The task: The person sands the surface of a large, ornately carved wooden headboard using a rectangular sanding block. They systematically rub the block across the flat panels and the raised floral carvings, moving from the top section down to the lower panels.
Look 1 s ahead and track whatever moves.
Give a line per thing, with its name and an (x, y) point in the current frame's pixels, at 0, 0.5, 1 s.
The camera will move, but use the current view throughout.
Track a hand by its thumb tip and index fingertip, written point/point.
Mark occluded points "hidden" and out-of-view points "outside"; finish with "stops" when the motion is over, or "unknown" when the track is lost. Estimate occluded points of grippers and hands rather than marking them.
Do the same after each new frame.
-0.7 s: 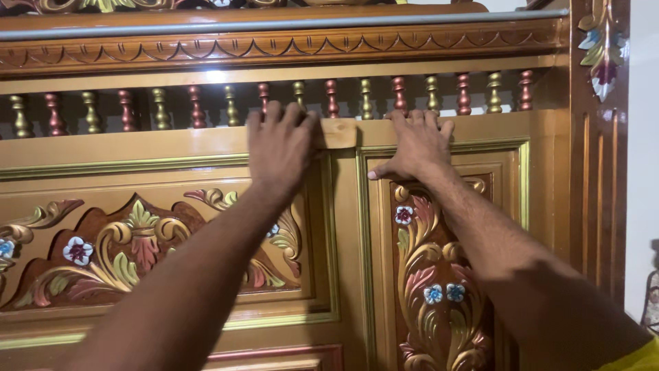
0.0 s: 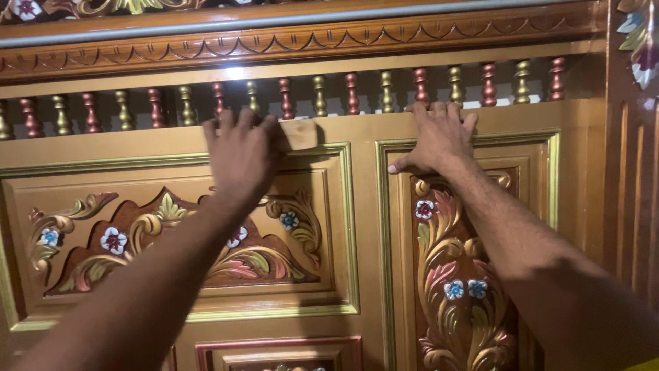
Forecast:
rectangular wooden sanding block: (285, 136) (382, 123) (344, 124)
left hand: (280, 153)/(272, 117) (366, 132)/(367, 108) (342, 146)/(330, 109)

